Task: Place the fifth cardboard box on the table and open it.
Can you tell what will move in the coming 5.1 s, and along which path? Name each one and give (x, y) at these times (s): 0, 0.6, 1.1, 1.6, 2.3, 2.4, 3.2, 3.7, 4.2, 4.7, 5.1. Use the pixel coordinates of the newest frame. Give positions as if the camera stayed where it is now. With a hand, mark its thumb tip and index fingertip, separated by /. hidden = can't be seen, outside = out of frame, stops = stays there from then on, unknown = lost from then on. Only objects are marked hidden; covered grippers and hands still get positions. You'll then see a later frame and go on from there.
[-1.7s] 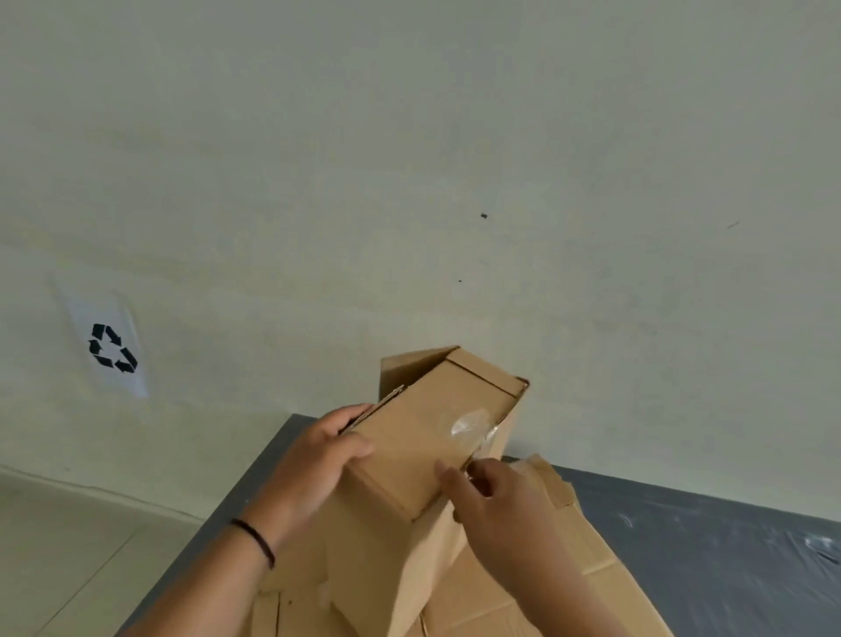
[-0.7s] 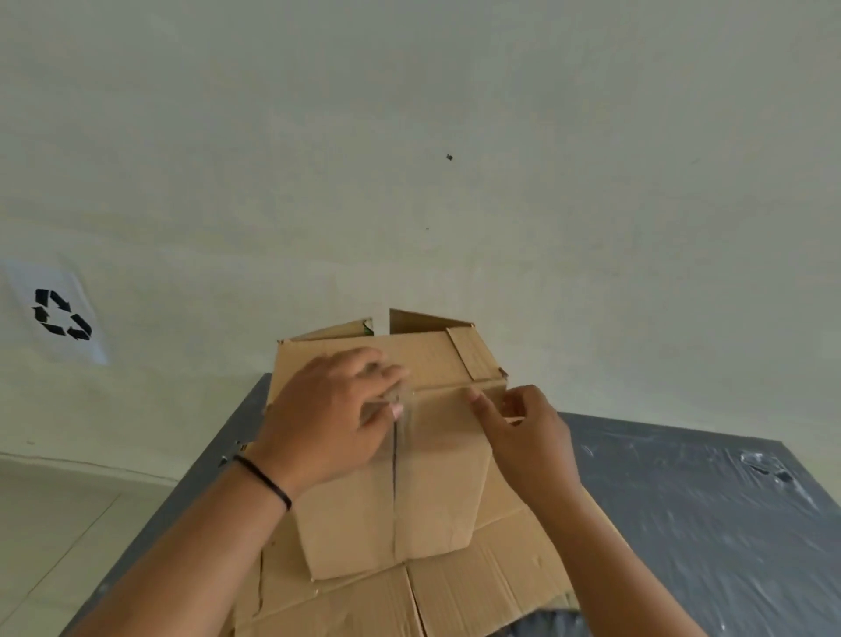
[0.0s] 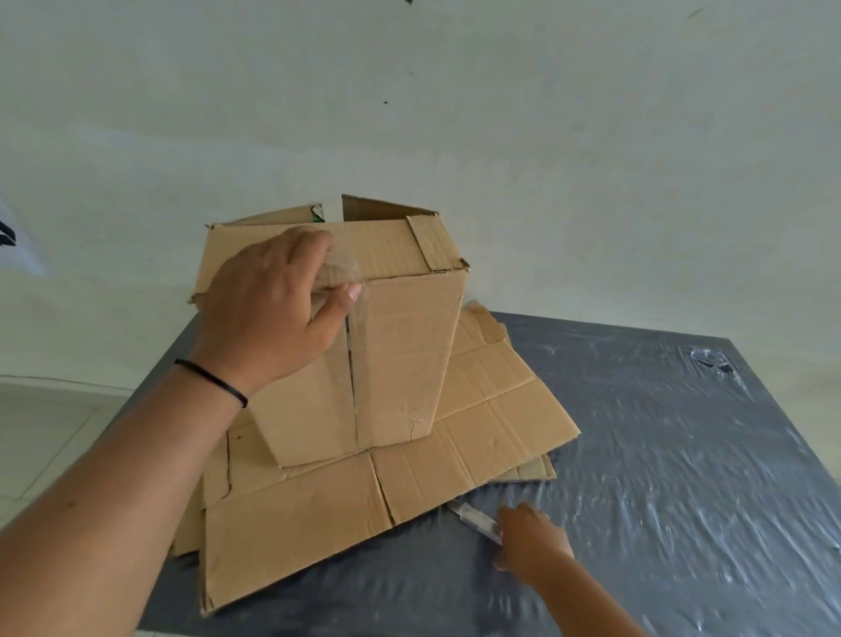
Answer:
brown cardboard box: (348, 335) (339, 333) (335, 330) (332, 322) (320, 335) (321, 337) (328, 328) (328, 322) (345, 305) (335, 332) (291, 328)
clear and yellow utility knife: (484, 524) (508, 448) (453, 215) (340, 238) (326, 227) (322, 229) (396, 213) (513, 304) (514, 346) (455, 252) (412, 273)
left hand: (351, 281)/(326, 251) (332, 279)/(317, 248) (288, 300)/(263, 247) (246, 257)/(266, 261) (250, 270)/(272, 258) (247, 274)/(270, 262) (231, 264)/(256, 257) (312, 279)/(296, 263) (185, 300)/(198, 314) (292, 406)/(288, 428) (175, 153)/(184, 176)
right hand: (502, 552)/(500, 521) (520, 462)/(523, 470) (465, 224)/(467, 247) (365, 217)/(345, 233) (336, 194)/(339, 222) (314, 208)/(334, 227) (366, 206)/(394, 216) (485, 304)/(499, 333) (451, 345)/(474, 337) (421, 280)/(446, 270) (351, 295)/(389, 261)

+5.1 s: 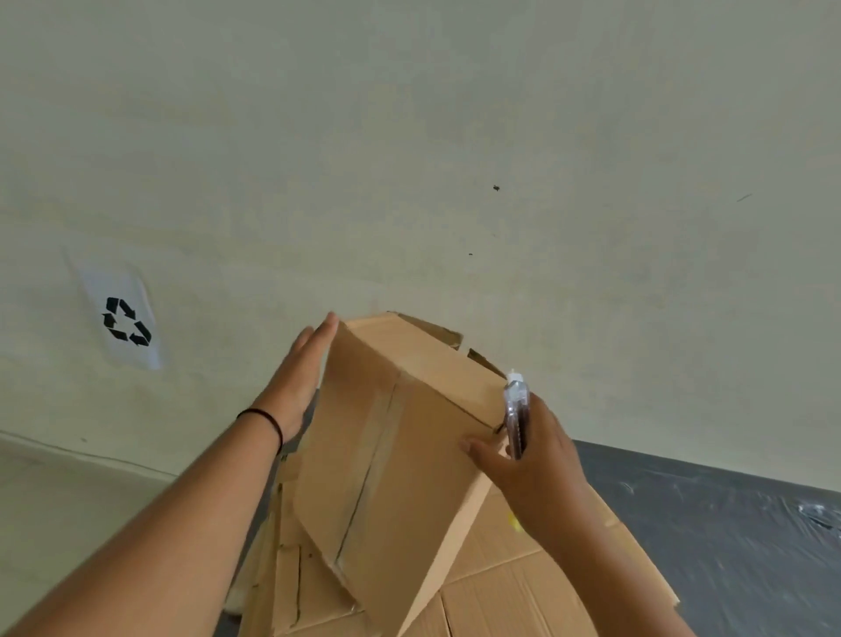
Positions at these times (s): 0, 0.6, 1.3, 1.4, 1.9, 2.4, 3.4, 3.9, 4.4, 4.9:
brown cardboard box: (401, 460) (402, 465) (407, 478) (407, 480) (405, 475) (407, 474) (408, 477) (412, 469) (436, 442) (452, 448)
clear and yellow utility knife: (516, 420) (495, 369) (414, 399) (413, 401) (396, 393) (398, 398) (412, 419) (489, 405) (539, 375) (515, 440)
left hand: (331, 311)/(322, 318) (326, 377)/(315, 377) (348, 399)/(326, 379) (349, 400)/(324, 379) (341, 391)/(323, 378) (341, 394)/(321, 380) (332, 404)/(316, 386) (337, 387)/(320, 373) (386, 386)/(344, 367) (448, 413)/(445, 403)
right hand: (461, 436)/(494, 406) (500, 395)/(493, 385) (421, 373)/(395, 387) (415, 375)/(387, 386) (402, 365)/(376, 373) (403, 366)/(378, 383) (430, 388)/(419, 408) (506, 384)/(491, 398) (539, 367)/(529, 368) (514, 465)/(505, 438)

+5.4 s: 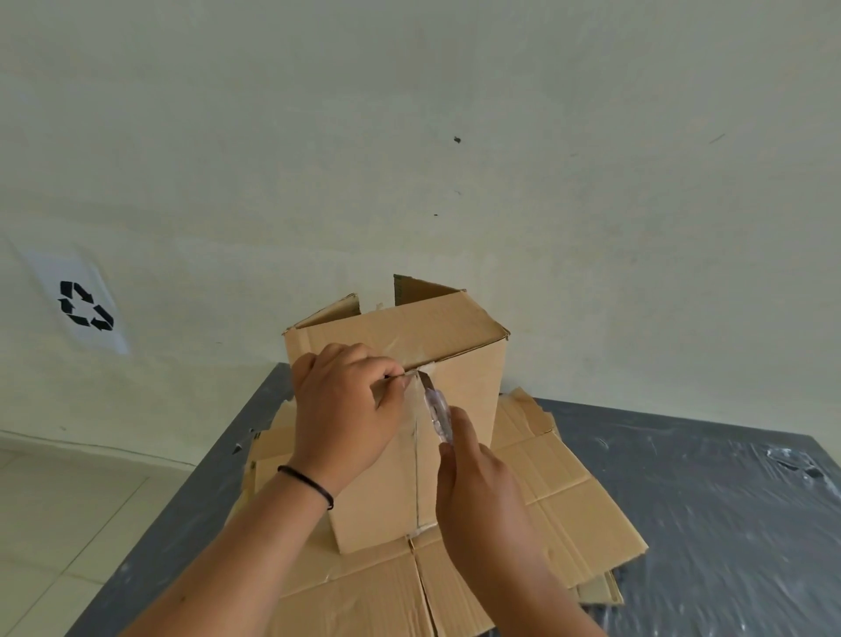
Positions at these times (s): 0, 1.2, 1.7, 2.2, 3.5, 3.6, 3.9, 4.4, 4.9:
brown cardboard box: (405, 420) (400, 404) (388, 399) (387, 394) (377, 386) (369, 381) (398, 432) (400, 463) (382, 492)
clear and yellow utility knife: (439, 412) (422, 438) (419, 521) (457, 555) hidden hidden hidden hidden hidden
left hand: (402, 374)/(400, 378) (389, 365)/(390, 370) (379, 343)/(381, 353) (384, 336)/(384, 346) (307, 411)/(290, 368) (287, 404)/(275, 339) (359, 396)/(270, 290) (310, 402)/(315, 360) (255, 420)/(270, 422)
right hand: (445, 444)/(441, 399) (433, 479)/(435, 430) (438, 560)/(434, 510) (470, 578)/(463, 545) (495, 387)/(488, 367) (486, 360)/(473, 353) (449, 314)/(410, 298) (424, 337)/(387, 271) (431, 554)/(470, 557)

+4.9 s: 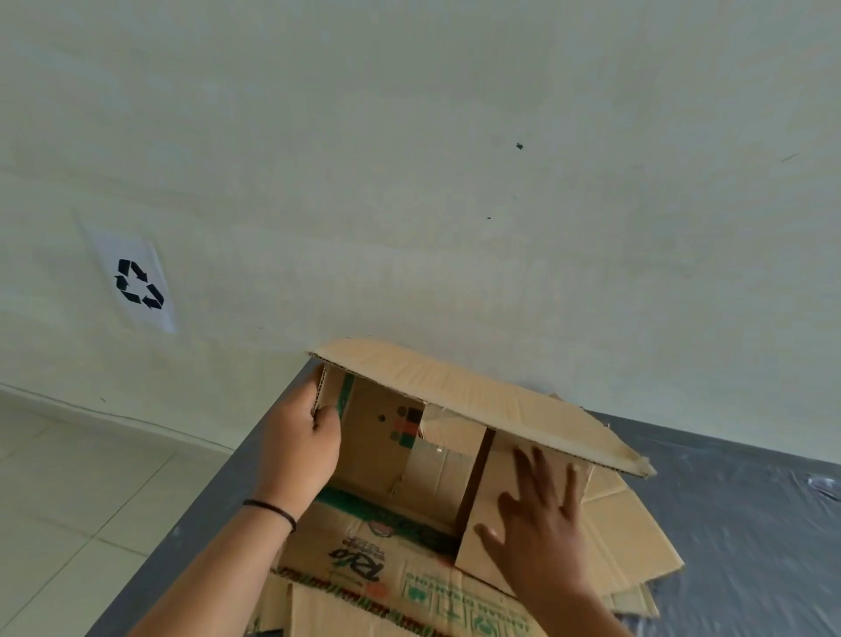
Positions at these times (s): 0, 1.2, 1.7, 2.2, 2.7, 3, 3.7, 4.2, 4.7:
brown cardboard box: (440, 479) (420, 392) (449, 443) (406, 452) (432, 451) (492, 469) (518, 483) (478, 495) (443, 545)
left hand: (327, 400)/(344, 403) (460, 367)/(468, 355) (345, 376)/(361, 364) (406, 367)/(371, 288) (385, 329)/(383, 317) (404, 393)/(399, 382) (421, 419)/(435, 400) (432, 484)/(458, 467) (341, 553)/(273, 548)
right hand: (481, 544)/(517, 552) (431, 442)/(435, 380) (575, 386)/(649, 362) (492, 344)/(478, 325) (393, 462)/(435, 402) (408, 498)/(420, 504) (583, 456)/(621, 422) (631, 484)/(628, 468) (654, 555)/(624, 575)

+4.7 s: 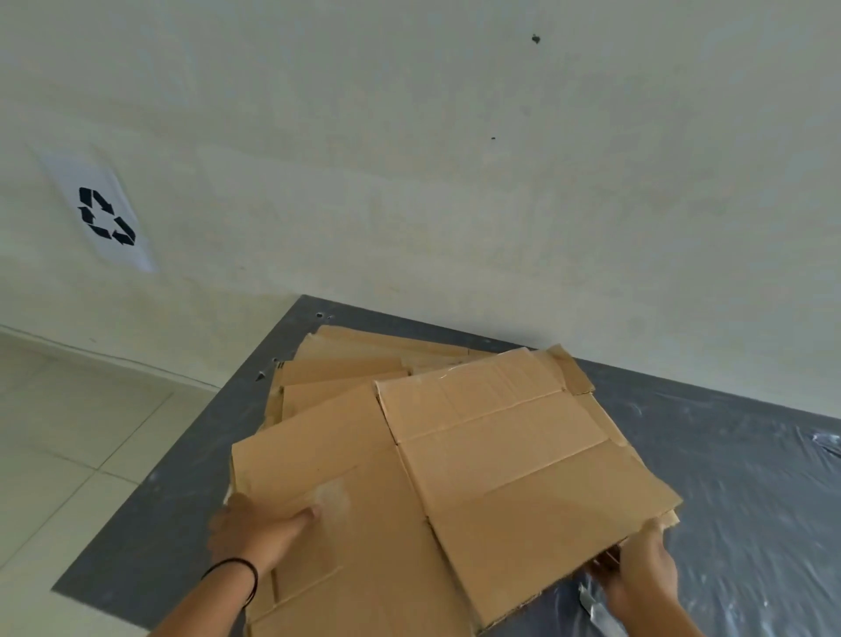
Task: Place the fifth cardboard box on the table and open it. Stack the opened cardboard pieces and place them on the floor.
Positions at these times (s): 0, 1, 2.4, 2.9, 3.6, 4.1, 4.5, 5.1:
brown cardboard box: (427, 499) (439, 477) (432, 450) (427, 446) (262, 464) (206, 504) (211, 490) (129, 483)
stack of flattened cardboard: (381, 361) (381, 361) (376, 331) (342, 329) (112, 347) (144, 378) (136, 379) (9, 373)
left hand: (320, 505)/(252, 496) (336, 471)/(292, 439) (320, 401)/(272, 411) (307, 419)/(289, 423) (70, 483)/(86, 473) (22, 509)/(54, 497) (49, 490)/(52, 499) outside
right hand: (650, 515)/(615, 532) (420, 513)/(443, 465) (566, 451)/(605, 471) (568, 434)/(582, 473) (427, 404)/(458, 415) (365, 443)/(419, 464) (366, 442)/(399, 466) (307, 431)/(339, 442)

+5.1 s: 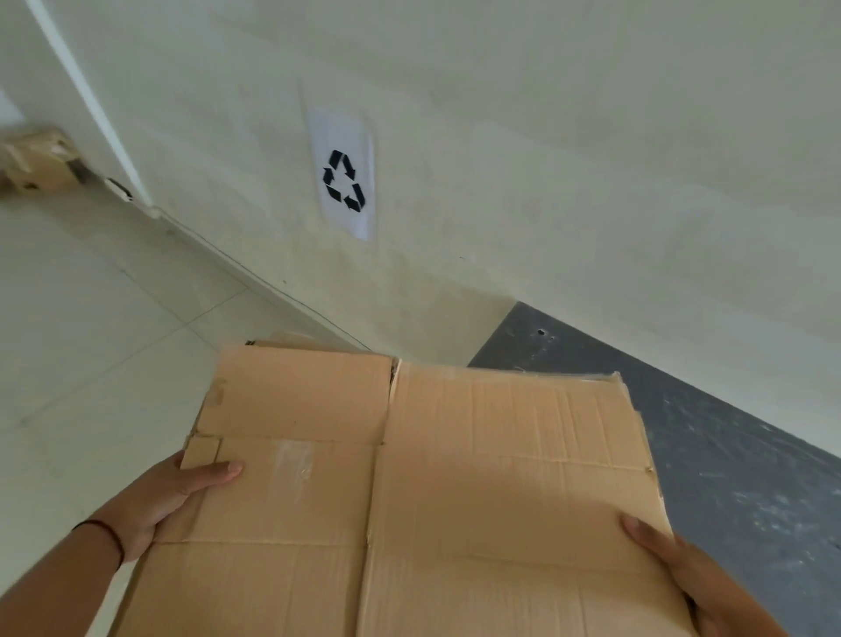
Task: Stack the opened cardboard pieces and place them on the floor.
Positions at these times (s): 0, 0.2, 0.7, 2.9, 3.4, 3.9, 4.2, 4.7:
brown cardboard box: (407, 506) (338, 475) (129, 378) hidden hidden hidden (328, 396) (342, 409)
stack of flattened cardboard: (302, 343) (220, 305) (41, 235) hidden hidden hidden (264, 374) (276, 382)
left hand: (244, 476)/(246, 458) (158, 438)/(177, 424) outside/(6, 335) unknown
right hand: (616, 524)/(611, 526) (551, 473)/(549, 478) (297, 373)/(337, 396) unknown

